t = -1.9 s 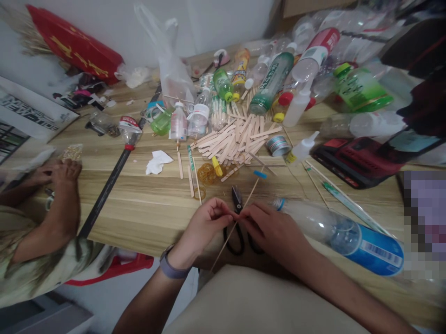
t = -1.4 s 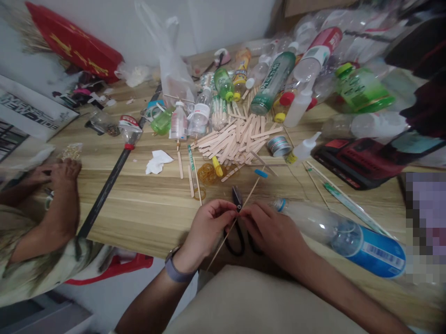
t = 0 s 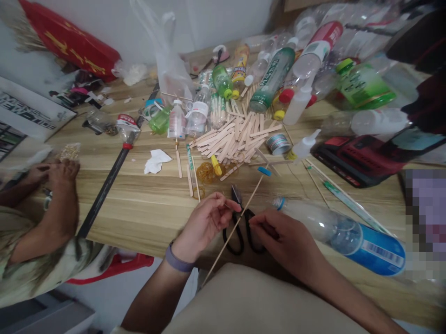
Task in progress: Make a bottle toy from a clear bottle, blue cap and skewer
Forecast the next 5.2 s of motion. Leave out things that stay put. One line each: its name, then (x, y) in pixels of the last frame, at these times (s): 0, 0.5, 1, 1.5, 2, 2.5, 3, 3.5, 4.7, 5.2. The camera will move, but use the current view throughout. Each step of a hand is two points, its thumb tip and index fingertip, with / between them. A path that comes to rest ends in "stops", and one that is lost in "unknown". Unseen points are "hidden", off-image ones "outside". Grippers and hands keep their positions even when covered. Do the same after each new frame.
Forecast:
wooden skewer with blue cap: (237, 223) (240, 226) (256, 220) (253, 217) (251, 222) (253, 229) (249, 229) (249, 226) (230, 200) (225, 193)
left hand: (227, 199)/(220, 206) (234, 200)/(229, 211) (253, 215)/(253, 225) (251, 210)/(249, 221) (239, 220)/(250, 230) (249, 230)/(258, 241) (260, 223)/(255, 227) (262, 207)/(259, 219) (245, 193)/(232, 206) (231, 187)/(229, 194)
right hand: (257, 223)/(251, 230) (262, 215)/(268, 238) (258, 221)/(262, 238) (258, 218)/(260, 235) (260, 215)/(266, 238) (267, 213)/(273, 240) (276, 213)/(275, 240) (289, 225)/(289, 251) (332, 224)/(310, 217) (295, 155)/(303, 155)

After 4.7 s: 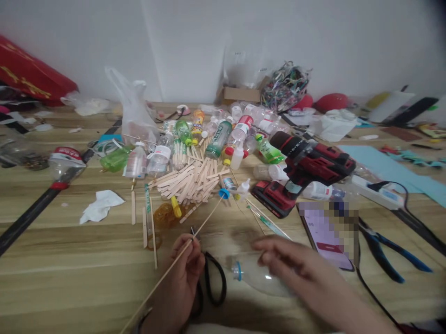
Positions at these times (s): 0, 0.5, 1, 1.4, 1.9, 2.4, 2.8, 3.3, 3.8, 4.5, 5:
wooden skewer with blue cap: (187, 246) (183, 238) (183, 246) (197, 253) (193, 253) (187, 258) (189, 255) (192, 256) (198, 259) (205, 271) (221, 264)
white glue bottle with yellow-green label: (242, 189) (242, 189) (255, 237) (249, 229) (243, 229) (234, 225) (246, 220) (238, 227) stops
left hand: (199, 238)/(189, 252) (188, 232)/(187, 239) (191, 228)/(192, 239) (195, 236)/(206, 244) (194, 237)/(204, 244) (194, 237)/(200, 246) (198, 236)/(202, 246) (202, 239)/(203, 247) (205, 243)/(207, 251) (196, 257)/(190, 284) (217, 275)/(212, 295)
right hand: (261, 256)/(250, 251) (238, 196)/(244, 196) (257, 247)/(250, 223) (249, 245)/(250, 223) (247, 229)/(248, 218) (233, 230)/(239, 225) (251, 224)/(241, 218) (233, 233)/(235, 221) (210, 293)/(204, 253) (232, 252)/(228, 272) (227, 261)/(238, 292)

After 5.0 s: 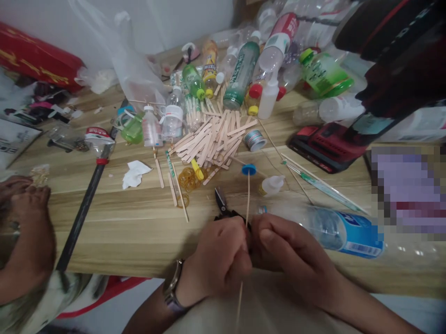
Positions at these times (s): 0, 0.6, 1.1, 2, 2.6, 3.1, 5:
wooden skewer with blue cap: (247, 227) (242, 234) (243, 234) (231, 226) (229, 228) (226, 221) (217, 214)
left hand: (243, 237)/(237, 255) (241, 224)/(243, 216) (247, 234)/(244, 236) (233, 212)/(230, 224) (234, 213)/(229, 221) (229, 208)/(228, 219) (220, 204)/(219, 206)
right hand: (254, 226)/(269, 256) (255, 226)/(263, 253) (257, 228)/(265, 257) (253, 236)/(246, 249) (284, 199)/(281, 181) (267, 199)/(268, 196) unknown

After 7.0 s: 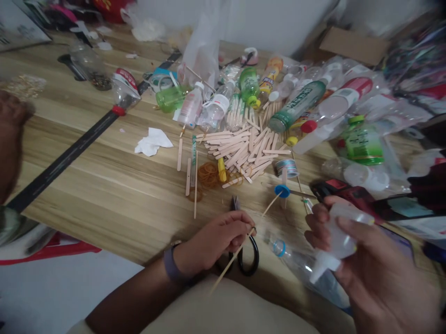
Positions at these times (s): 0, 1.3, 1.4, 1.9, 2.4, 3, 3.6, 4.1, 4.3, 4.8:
wooden skewer with blue cap: (249, 235) (259, 244) (258, 244) (255, 240) (263, 247) (263, 241) (254, 239) (259, 248) (262, 248) (265, 250)
white glue bottle with yellow-green label: (339, 238) (294, 243) (294, 242) (292, 245) (388, 237) (334, 220) (292, 273) hidden hidden hidden
left hand: (254, 226)/(249, 232) (260, 233)/(259, 242) (263, 233)/(260, 240) (268, 226)/(258, 229) (263, 238)/(258, 241) (265, 237)/(256, 238) (259, 231)/(251, 235) (262, 235)/(255, 239) (266, 237)/(255, 242) (268, 239)/(248, 241)
right hand: (329, 213)/(327, 210) (274, 236)/(273, 235) (275, 237)/(273, 233) (273, 239)/(274, 235) (425, 216)/(382, 188) (358, 211)/(341, 184) (278, 251)/(257, 250) (270, 264)/(254, 269) (274, 271)/(255, 273) (285, 283)/(254, 282)

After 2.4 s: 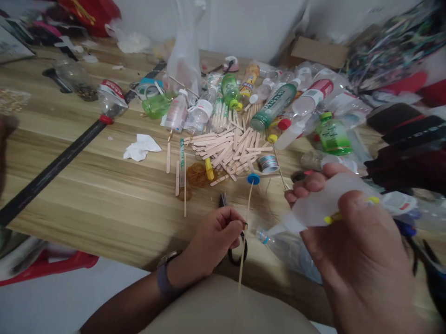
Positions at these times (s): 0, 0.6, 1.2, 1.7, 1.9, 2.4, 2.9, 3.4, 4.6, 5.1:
wooden skewer with blue cap: (245, 233) (245, 228) (236, 226) (240, 233) (243, 234) (244, 234) (245, 227) (245, 235) (247, 233) (248, 234)
white glue bottle with yellow-green label: (324, 203) (287, 195) (264, 248) hidden hidden hidden (325, 262) (311, 195) (288, 192) (294, 199)
left hand: (245, 225)/(240, 228) (246, 224)/(239, 226) (241, 220)/(235, 224) (244, 223)/(239, 227) (247, 224)/(238, 229) (247, 224)/(231, 229) (253, 221)/(225, 224) (247, 227)/(226, 228) (249, 225)/(229, 225) (251, 225)/(237, 225)
right hand: (339, 181)/(321, 167) (298, 184)/(292, 167) (253, 232)/(235, 233) (248, 244)/(237, 252) (252, 250)/(237, 256) (258, 257)/(235, 262) (290, 248)/(286, 229) (344, 160)/(338, 161) (283, 204)/(305, 160) (273, 204)/(278, 189)

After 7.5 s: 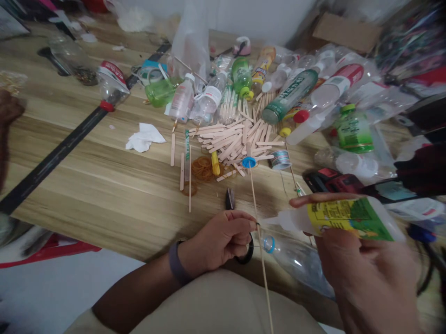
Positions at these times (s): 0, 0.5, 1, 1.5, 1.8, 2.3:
white glue bottle with yellow-green label: hidden (331, 220) (333, 222) (332, 222) (332, 221) (339, 224)

